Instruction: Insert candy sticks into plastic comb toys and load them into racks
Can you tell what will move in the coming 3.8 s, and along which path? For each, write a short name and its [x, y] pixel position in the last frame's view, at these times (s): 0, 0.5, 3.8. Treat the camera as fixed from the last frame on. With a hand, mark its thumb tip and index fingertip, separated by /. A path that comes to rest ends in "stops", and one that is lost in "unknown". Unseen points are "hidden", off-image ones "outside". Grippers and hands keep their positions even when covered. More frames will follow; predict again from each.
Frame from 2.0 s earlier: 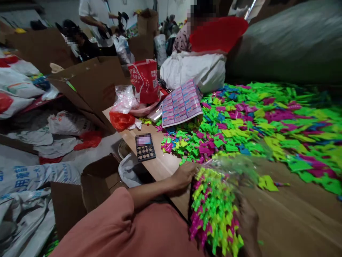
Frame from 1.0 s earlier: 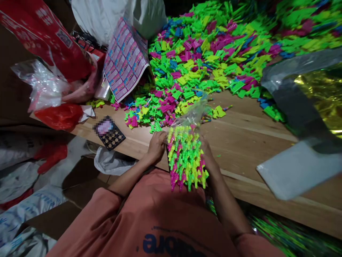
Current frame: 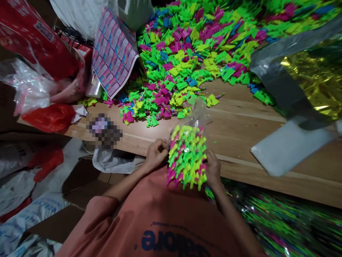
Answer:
left hand: [170, 147]/[166, 149] [171, 154]/[172, 155] [101, 130]/[95, 124]
right hand: [197, 156]/[197, 159] [207, 156]/[204, 154] [152, 142]/[148, 142]

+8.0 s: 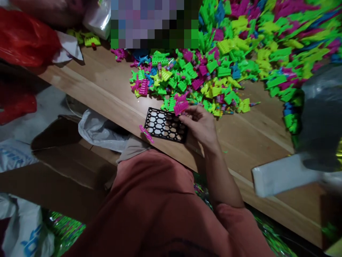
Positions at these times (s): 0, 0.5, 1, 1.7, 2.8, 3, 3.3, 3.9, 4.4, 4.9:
pink comb toy: [146, 133] [146, 133] [146, 133] [139, 121] [139, 114] [140, 114] [140, 114] [137, 111] [137, 110] [135, 109]
pink comb toy: [181, 104] [168, 128] [155, 137] [148, 130] [147, 122] [148, 122] [149, 123] [146, 119] stops
green comb toy: hidden hidden hidden [179, 123] [155, 130] [156, 130] [157, 130] [153, 127] stops
green comb toy: hidden hidden hidden hidden [183, 95] [185, 119] [172, 131] [160, 134] stops
green comb toy: hidden hidden hidden hidden hidden hidden hidden [209, 105] [193, 128] [169, 140]
right hand: [178, 116]/[181, 112] [155, 134]/[155, 133] [169, 122]/[162, 120] [176, 128]/[175, 127] [184, 101]/[187, 102] [171, 124]/[173, 122] [163, 135]/[157, 134] [194, 112]/[193, 113] [178, 135]/[178, 132] [165, 138]/[160, 139]

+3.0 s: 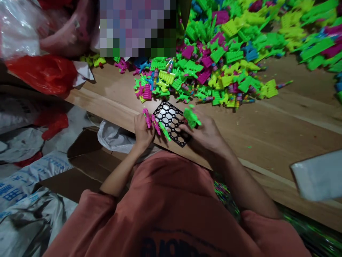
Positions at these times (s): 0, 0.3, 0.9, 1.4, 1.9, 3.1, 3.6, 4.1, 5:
black honeycomb rack: [172, 124] [174, 121] [174, 121] [172, 121] [172, 120] [173, 121] [176, 126] [178, 128] [180, 126]
green comb toy: [165, 131] [166, 131] [161, 129] [162, 128] [159, 128] [160, 128] [160, 133] [166, 138] [167, 138]
green comb toy: [191, 117] [181, 131] [169, 135] [170, 133] [168, 134] [169, 134] [167, 139] [172, 144] [174, 145]
green comb toy: hidden hidden [219, 98] [203, 126] [178, 140] [178, 141] [175, 148] [179, 154] [181, 153]
green comb toy: hidden hidden hidden hidden hidden [192, 146] [183, 156] [186, 164] [189, 163]
pink comb toy: hidden hidden hidden hidden hidden [245, 86] [244, 84] [195, 108] [160, 115]
yellow comb toy: hidden hidden hidden hidden hidden [230, 101] [230, 101] [219, 107] [202, 116]
left hand: [152, 122]/[154, 119] [153, 121]/[154, 120] [151, 120]/[150, 119] [151, 119]/[151, 119] [150, 120]/[150, 119] [150, 118]/[150, 119] [153, 119]/[153, 118] [158, 120]/[159, 116] [157, 121]/[159, 115]
right hand: [178, 125]/[180, 122] [172, 136]/[166, 135] [202, 108]/[201, 108] [187, 134]/[186, 131] [174, 139]/[169, 140] [184, 144]/[178, 144] [236, 91]/[235, 97] [181, 117]/[183, 115] [216, 115]/[208, 117]

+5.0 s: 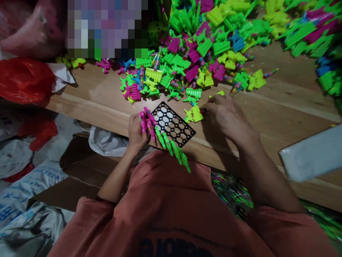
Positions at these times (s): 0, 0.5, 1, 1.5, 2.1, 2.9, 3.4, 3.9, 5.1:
black honeycomb rack: [172, 125] [170, 126] [170, 127] [170, 125] [169, 124] [161, 123] [161, 121] [164, 121] [165, 120]
pink comb toy: [143, 121] [141, 121] [142, 121] [142, 121] [143, 122] [131, 123] [129, 121] [128, 118] [132, 116]
pink comb toy: [151, 130] [150, 130] [151, 129] [150, 130] [151, 130] [141, 130] [139, 129] [138, 126] hidden
green comb toy: [160, 138] [158, 138] [160, 137] [160, 137] [160, 137] [151, 137] [149, 136] [149, 133] hidden
green comb toy: [168, 144] [166, 144] [168, 143] [168, 144] [169, 144] [160, 143] [158, 142] [158, 139] hidden
green comb toy: [176, 152] [174, 152] [176, 152] [177, 152] [177, 151] [169, 150] [167, 149] [167, 145] [171, 148]
green comb toy: [185, 161] [182, 161] [184, 159] [186, 160] [186, 159] [178, 156] [176, 156] [176, 151] [178, 153]
pink comb toy: [150, 116] [149, 116] [150, 116] [149, 116] [149, 116] [137, 118] [136, 117] [135, 113] [143, 112]
yellow comb toy: [193, 114] [169, 111] [158, 121] [159, 122] [158, 122] [147, 123] [145, 122] [145, 119] [148, 113]
green comb toy: hidden hidden [167, 81] [176, 97] [168, 131] [158, 130] [154, 129] [156, 126] hidden
yellow comb toy: [153, 75] [153, 75] [153, 75] [153, 75] [153, 75] [174, 115] [164, 133] [165, 130] hidden
yellow comb toy: [219, 95] [219, 95] [219, 95] [219, 95] [219, 95] [219, 95] [219, 95] [213, 103] [186, 133]
left hand: [149, 122]/[150, 116] [148, 123]/[150, 120] [149, 122]/[148, 121] [147, 123]/[149, 122] [149, 122]/[149, 121] [141, 124]/[140, 125] [141, 125]/[138, 125] [139, 122]/[137, 118] [169, 128]/[177, 118]
right hand: [208, 110]/[199, 113] [158, 121]/[158, 120] [162, 112]/[158, 110] [174, 114]/[176, 110] [163, 128]/[161, 133] [161, 128]/[164, 124] [160, 134]/[158, 137] [217, 99]/[218, 100] [174, 136]/[172, 134]

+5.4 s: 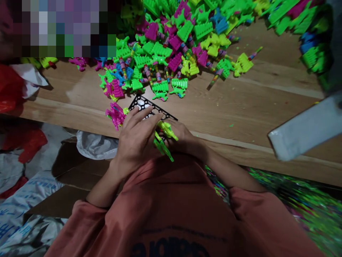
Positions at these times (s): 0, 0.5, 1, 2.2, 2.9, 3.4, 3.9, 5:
black honeycomb rack: [152, 116] [152, 116] [154, 118] [154, 121] [154, 125] [153, 126] [152, 127] [148, 130]
green comb toy: [167, 152] [169, 150] [169, 152] hidden [160, 166] [160, 167] [166, 168] [168, 167]
yellow comb toy: [127, 112] [127, 112] [128, 114] [131, 118] hidden hidden hidden hidden
green comb toy: [224, 67] [228, 60] [198, 95] hidden hidden hidden hidden hidden
green comb toy: [160, 89] [160, 89] [160, 89] [160, 90] [152, 95] [142, 117] hidden hidden
green comb toy: hidden hidden hidden hidden [138, 63] [138, 63] hidden [114, 140]
blue comb toy: [120, 74] [120, 74] [120, 74] [120, 74] [120, 74] [120, 74] [120, 74] [118, 89]
left hand: [155, 130]/[165, 117] [161, 129]/[175, 117] [162, 128]/[176, 113] [175, 148]/[171, 147] [134, 114]/[136, 93] [133, 114]/[136, 93] [132, 113]/[137, 100] [130, 121]/[133, 118]
right hand: [158, 136]/[155, 135] [208, 73]/[208, 76] [191, 114]/[195, 108] [163, 95]/[159, 96] [138, 109]/[141, 105] [139, 105]/[134, 104] unknown

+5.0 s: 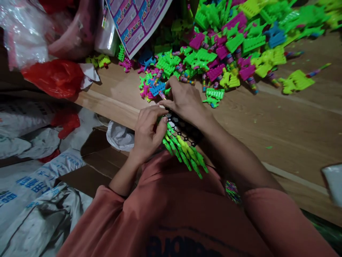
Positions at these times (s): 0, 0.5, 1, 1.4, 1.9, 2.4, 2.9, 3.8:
black honeycomb rack: [182, 130] [179, 127] [174, 128] [178, 126] [174, 125] [166, 122] [166, 124] [171, 126]
green comb toy: [196, 169] [198, 166] [197, 167] [188, 164] [188, 163] [187, 166] [179, 159] [180, 158]
green comb toy: [172, 130] [177, 125] hidden hidden hidden hidden hidden hidden
blue comb toy: [157, 89] [192, 115] [180, 133] [174, 132] [175, 132] hidden hidden hidden
green comb toy: hidden [170, 88] [170, 88] [173, 90] [193, 116] hidden hidden hidden
green comb toy: hidden hidden hidden hidden [173, 85] [173, 85] [179, 86] [189, 123]
left hand: [167, 119]/[169, 116] [166, 118]/[171, 115] [184, 133]/[184, 119] [171, 125]/[174, 117] [170, 123]/[173, 124] [185, 133]/[184, 125] [168, 123]/[169, 125] [168, 122]/[172, 116]
right hand: [159, 98]/[162, 88] [175, 123]/[178, 122] [173, 126]/[170, 129] [179, 94]/[179, 94] [176, 128]/[177, 127] [173, 132]/[168, 134] [174, 92]/[174, 94] [175, 131]/[174, 131]

